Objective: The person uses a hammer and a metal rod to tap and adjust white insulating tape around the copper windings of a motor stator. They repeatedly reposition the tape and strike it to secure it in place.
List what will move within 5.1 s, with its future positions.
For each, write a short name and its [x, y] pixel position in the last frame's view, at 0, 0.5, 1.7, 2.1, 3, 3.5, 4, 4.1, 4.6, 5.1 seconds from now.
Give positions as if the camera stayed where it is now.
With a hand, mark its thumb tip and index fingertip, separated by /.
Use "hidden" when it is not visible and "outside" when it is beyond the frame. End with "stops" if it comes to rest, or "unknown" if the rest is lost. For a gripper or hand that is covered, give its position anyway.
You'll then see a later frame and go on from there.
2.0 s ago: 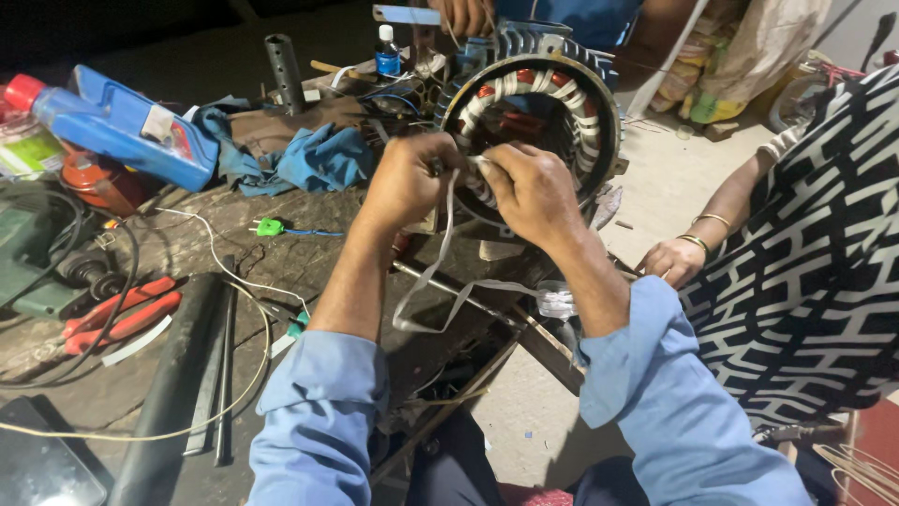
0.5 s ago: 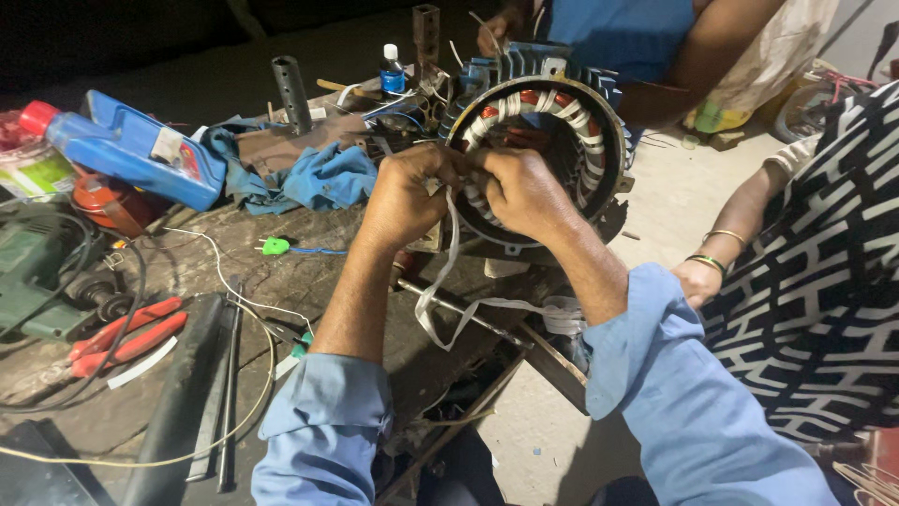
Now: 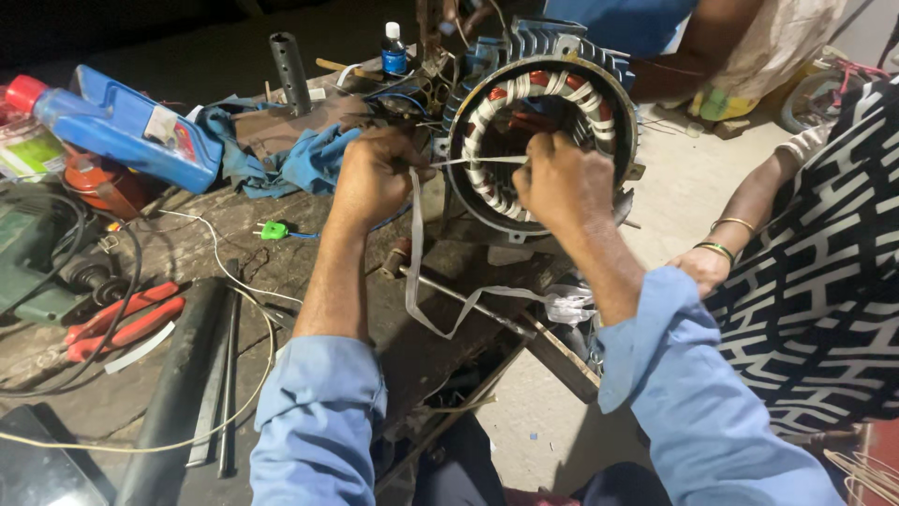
white cotton tape: [414, 267] [410, 242] [429, 298] [459, 269] [499, 275] [538, 274] [539, 262] [526, 265] [528, 268] [534, 279]
left hand: [429, 172]/[424, 166] [430, 141]/[438, 152] [476, 163]/[474, 153] [477, 162]/[477, 157] [465, 166]/[470, 146] [437, 157]/[438, 151] [436, 137]/[443, 151] [460, 147]/[455, 143] [466, 168]/[454, 175] [474, 176]/[460, 179]
right hand: [517, 171]/[537, 156] [498, 170]/[490, 166] [492, 153]/[487, 152] [481, 201]/[493, 152] [483, 162]/[483, 157] [528, 191]/[537, 190] [574, 180]/[552, 200] [571, 165]/[548, 184] [534, 168]/[526, 186] [500, 213]/[512, 206]

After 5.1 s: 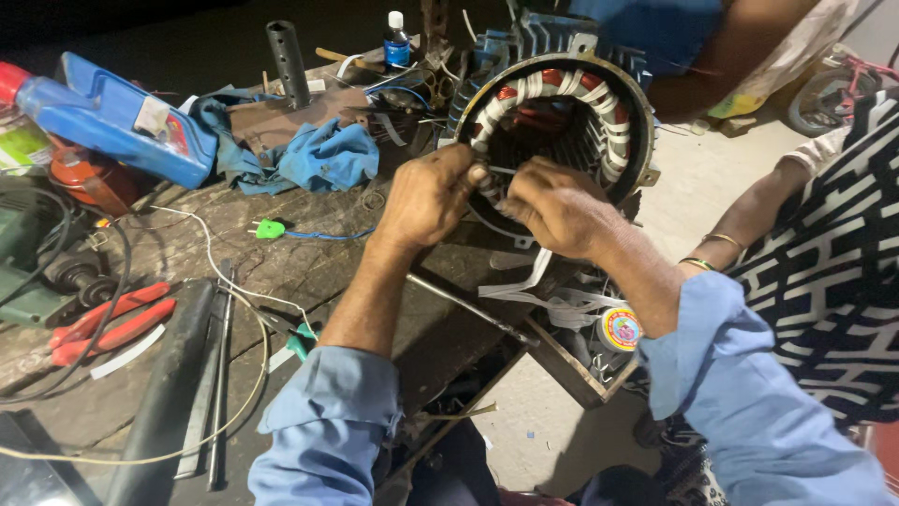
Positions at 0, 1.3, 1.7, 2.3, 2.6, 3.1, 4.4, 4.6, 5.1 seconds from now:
white cotton tape: [537, 273] [398, 359] stops
wide wooden drawer of scraps: [449, 401] [449, 401] [449, 401] [449, 401] [449, 401] [449, 401] [404, 461] [400, 465] outside
right hand: [507, 206]/[518, 199] [612, 412]/[614, 400] [526, 456]/[522, 441] [553, 449]/[550, 436] [617, 484]/[616, 472] outside [470, 439]/[461, 401] [483, 453]/[470, 416] [547, 502]/[535, 471]

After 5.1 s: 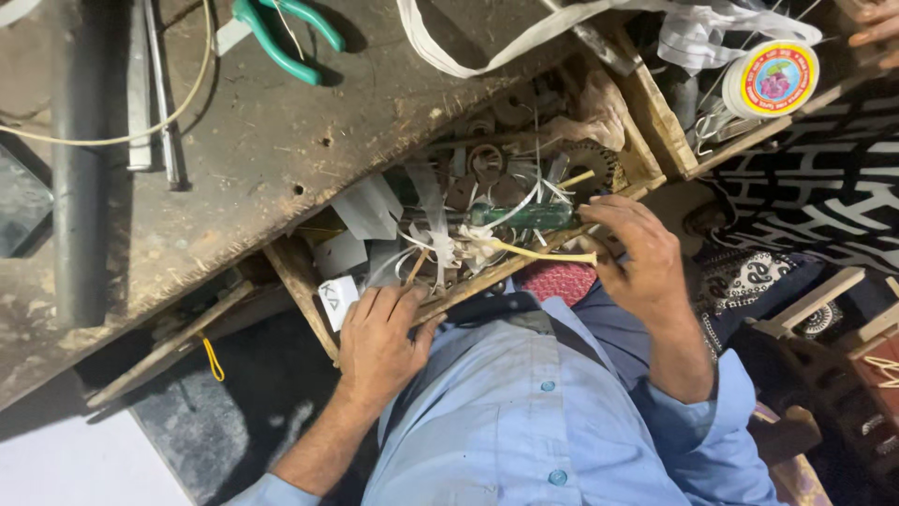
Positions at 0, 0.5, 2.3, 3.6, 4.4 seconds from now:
white cotton tape: [457, 67] [457, 67] [457, 67] [457, 67] [461, 22]
wide wooden drawer of scraps: [464, 225] [501, 214] stops
left hand: [438, 319]/[423, 290] [418, 247]/[385, 245] outside outside unknown
right hand: [590, 241]/[590, 206] [663, 216]/[674, 198] [470, 4]/outside [634, 44]/outside [707, 46]/outside

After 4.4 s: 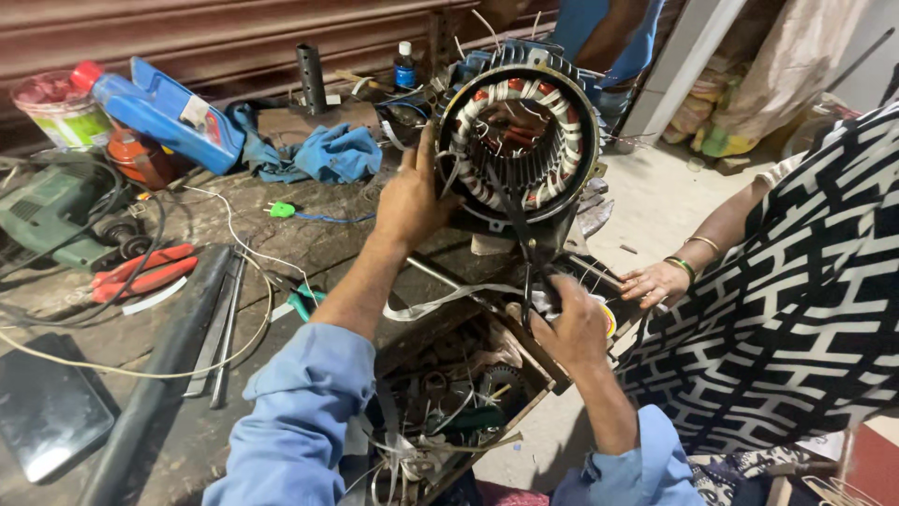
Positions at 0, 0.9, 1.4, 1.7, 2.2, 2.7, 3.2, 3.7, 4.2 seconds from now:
white cotton tape: [407, 312] [399, 309] [386, 267] [352, 223] [337, 259] [358, 262] [428, 312] [423, 312] [430, 336]
large black scissors: [525, 246] [505, 185] [484, 278] [424, 275] [422, 343] [387, 270] [388, 283] stops
white thread spool with colourful round label: [605, 319] [605, 319] [605, 319] [605, 319] [605, 319] [605, 319] [605, 319] [585, 309] [595, 327]
left hand: [452, 197]/[420, 121] [437, 192]/[438, 187] [337, 130]/[339, 139] [316, 128]/[320, 145] [227, 144]/[245, 152] [275, 128]/[289, 137] [364, 323]/[347, 328] [427, 355]/[428, 347] [411, 348]/[410, 339]
right hand: [525, 305]/[552, 283] [535, 238]/[545, 203] [515, 309]/[517, 281] [456, 313]/[464, 288] [462, 374]/[455, 342] [400, 311]/[395, 288] [591, 401]/[596, 394] [571, 330]/[597, 298] [578, 342]/[604, 302]

